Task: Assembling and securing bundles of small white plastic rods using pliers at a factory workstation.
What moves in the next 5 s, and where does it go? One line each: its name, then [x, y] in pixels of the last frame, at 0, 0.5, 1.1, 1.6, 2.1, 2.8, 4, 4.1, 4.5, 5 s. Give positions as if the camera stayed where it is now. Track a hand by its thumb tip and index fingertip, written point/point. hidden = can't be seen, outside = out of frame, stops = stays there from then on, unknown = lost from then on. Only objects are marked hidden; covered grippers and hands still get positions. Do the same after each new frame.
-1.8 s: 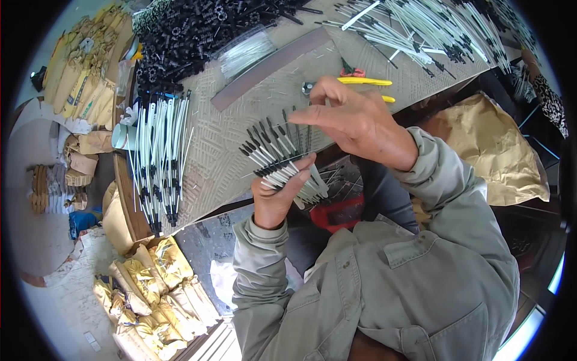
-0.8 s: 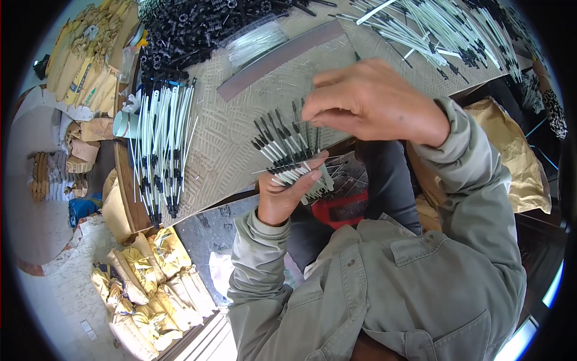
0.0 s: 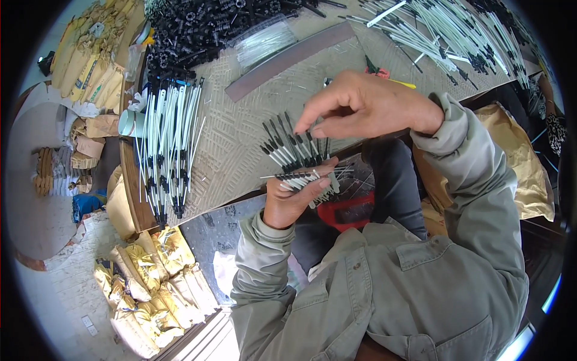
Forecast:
bundle of white rods with black ends: [299, 161] [299, 160] [299, 165] [298, 168] [298, 171] [295, 175] [307, 173] [305, 175] [307, 177] [310, 184]
thin metal wire: [300, 134] [296, 136] [288, 140] [280, 144] [273, 150] hidden hidden hidden hidden hidden
left hand: [324, 182]/[329, 167] [325, 183]/[329, 169] [322, 184]/[326, 169] [325, 186]/[331, 170] [325, 190]/[329, 174] [328, 194]/[331, 177] [327, 202]/[340, 189] [331, 214]/[339, 194] [322, 234]/[325, 194] [296, 209]/[310, 152]
right hand: [318, 136]/[304, 134] [315, 142]/[301, 134] [304, 149]/[300, 137] [300, 145]/[299, 136] [291, 156]/[284, 145] [287, 169]/[276, 152] [316, 169]/[285, 153] [315, 169]/[286, 154] [309, 171]/[280, 138] [296, 139]/[272, 123]

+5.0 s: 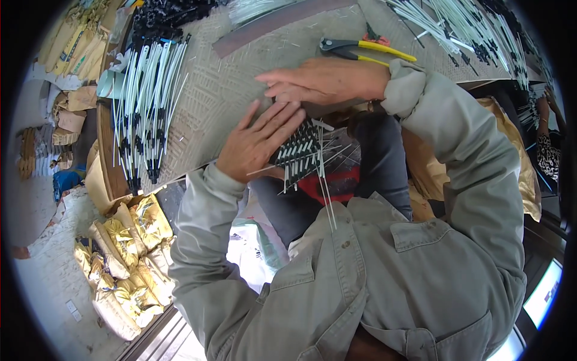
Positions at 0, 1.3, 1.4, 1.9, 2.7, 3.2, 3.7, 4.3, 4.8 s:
left hand: [280, 175]/[300, 113] [283, 159]/[306, 106] [282, 156]/[306, 107] [283, 134]/[305, 107] [280, 146]/[305, 108] [283, 154]/[308, 107] [287, 162]/[307, 109] [309, 158]/[314, 111] [310, 142]/[311, 110]
right hand: [286, 97]/[261, 79] [309, 65]/[297, 61] [328, 74]/[314, 69] [338, 71]/[319, 64] [336, 65]/[318, 61] [332, 63]/[315, 59] [306, 71]/[292, 66] [324, 184]/[298, 176] [299, 166]/[293, 165]

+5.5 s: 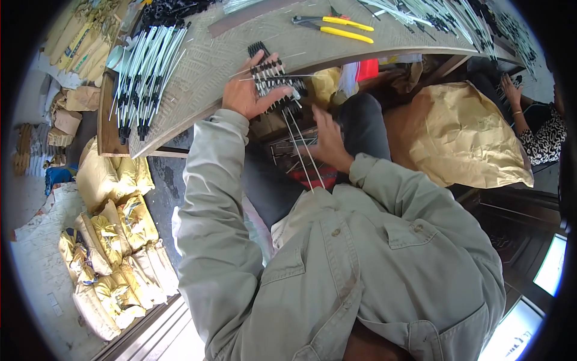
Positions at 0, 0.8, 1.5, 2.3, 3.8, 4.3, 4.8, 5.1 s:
bundle of white rods with black ends: [273, 79] [275, 82] [276, 81] [266, 77] [362, 112] [368, 118] [372, 113] [374, 117]
left hand: [288, 93]/[280, 68] [278, 106]/[278, 69] [290, 97]/[281, 69] [275, 93]/[276, 70] [330, 84]/[330, 86] [265, 16]/[262, 19] outside outside
right hand: [298, 154]/[314, 111] [273, 109]/[262, 53] [291, 136]/[311, 94] [259, 96]/[245, 83] [351, 113]/[338, 103] [358, 110]/[350, 111] [362, 107]/[354, 108] [364, 111]/[354, 112]

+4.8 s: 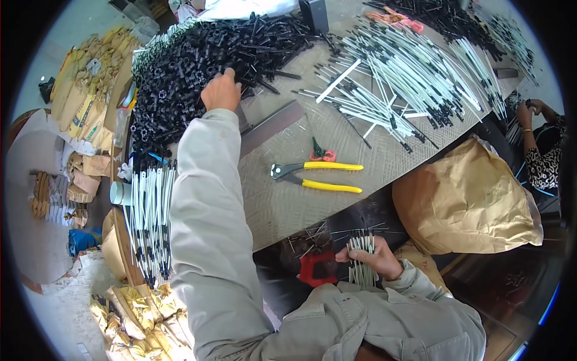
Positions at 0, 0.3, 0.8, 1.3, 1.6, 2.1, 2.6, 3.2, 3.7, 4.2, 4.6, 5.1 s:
bundle of white rods with black ends: [362, 257] [362, 267] [350, 283] [348, 288] [347, 289] [348, 287] [347, 286] [345, 287] [348, 286] [350, 285] [351, 285] [346, 289]
black plastic hub: [231, 76] [250, 119] [311, 260] [314, 266] [315, 267] [311, 260] [311, 261] [314, 263] [317, 271] [321, 264] [325, 268] [316, 272]
left hand: [239, 84]/[230, 79] [244, 122]/[242, 112] [299, 265]/[308, 247] [304, 271]/[308, 259] [302, 270]/[305, 257] [296, 263]/[306, 246] [297, 263]/[308, 249] [305, 266]/[315, 250] [297, 275]/[309, 252] [325, 278]/[312, 257] [326, 283]/[316, 263] [320, 283]/[308, 265]
right hand: [352, 254]/[345, 252] [352, 265]/[343, 262] [337, 285]/[328, 272] [335, 292]/[325, 274] [337, 291]/[328, 280] [337, 289]/[329, 282] [337, 289]/[327, 273] [335, 290]/[324, 275] [337, 290]/[327, 275] [340, 290]/[330, 277] [338, 290]/[331, 278] [335, 296]/[325, 279]

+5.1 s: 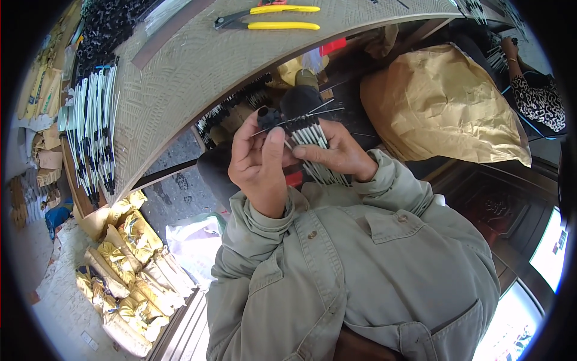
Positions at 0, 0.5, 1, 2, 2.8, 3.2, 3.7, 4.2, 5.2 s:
bundle of white rods with black ends: [314, 146] [316, 150] [308, 156] [320, 166] [319, 168] [318, 171] [339, 149] [293, 162] [293, 161]
black plastic hub: [269, 118] [270, 127] [267, 136] [276, 154] [283, 170] [287, 177] [303, 142] [246, 152] [246, 149]
left hand: [275, 133]/[257, 111] [268, 141]/[261, 116] [264, 151]/[260, 123] [273, 167]/[270, 140] [281, 177]/[289, 154] [281, 184]/[288, 158] [305, 173]/[300, 122] [257, 165]/[249, 136] [253, 162]/[245, 137]
right hand: [299, 155]/[283, 134] [300, 140]/[292, 118] [299, 156]/[291, 134] [305, 160]/[298, 140] [311, 184]/[303, 168] [309, 189]/[304, 176] [312, 170]/[336, 152] [288, 210]/[285, 155] [279, 156]/[274, 140]

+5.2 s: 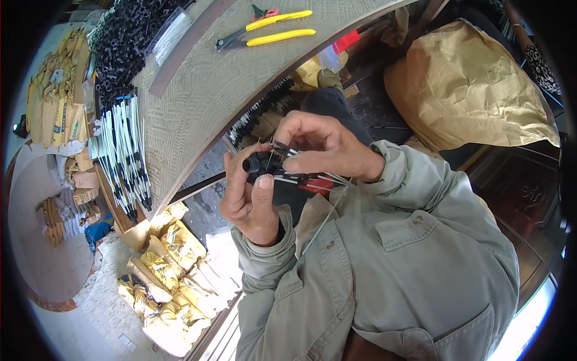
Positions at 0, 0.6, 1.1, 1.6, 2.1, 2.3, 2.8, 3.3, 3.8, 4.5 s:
bundle of white rods with black ends: [305, 171] [306, 173] [296, 170] [296, 171] [295, 172] [299, 174] [298, 179] [299, 178] [299, 184] [312, 180]
black plastic hub: [260, 164] [263, 176] [247, 167] [248, 170] [255, 174] [258, 182] [255, 191] [257, 191] [259, 192] [275, 201]
left hand: [267, 176]/[258, 153] [275, 186]/[261, 157] [249, 173]/[242, 154] [244, 182]/[247, 155] [256, 182]/[253, 156] [266, 184]/[258, 160] [262, 197]/[257, 167] [261, 201]/[258, 168] [262, 201]/[259, 171] [302, 178]/[279, 175]
right hand: [290, 169]/[283, 154] [293, 191]/[275, 159] [302, 184]/[293, 154] [300, 164]/[285, 157] [311, 174]/[284, 163] [316, 178]/[286, 167] [302, 181]/[301, 173] [301, 183]/[295, 177] [301, 183]/[299, 177] [323, 182]/[322, 169]

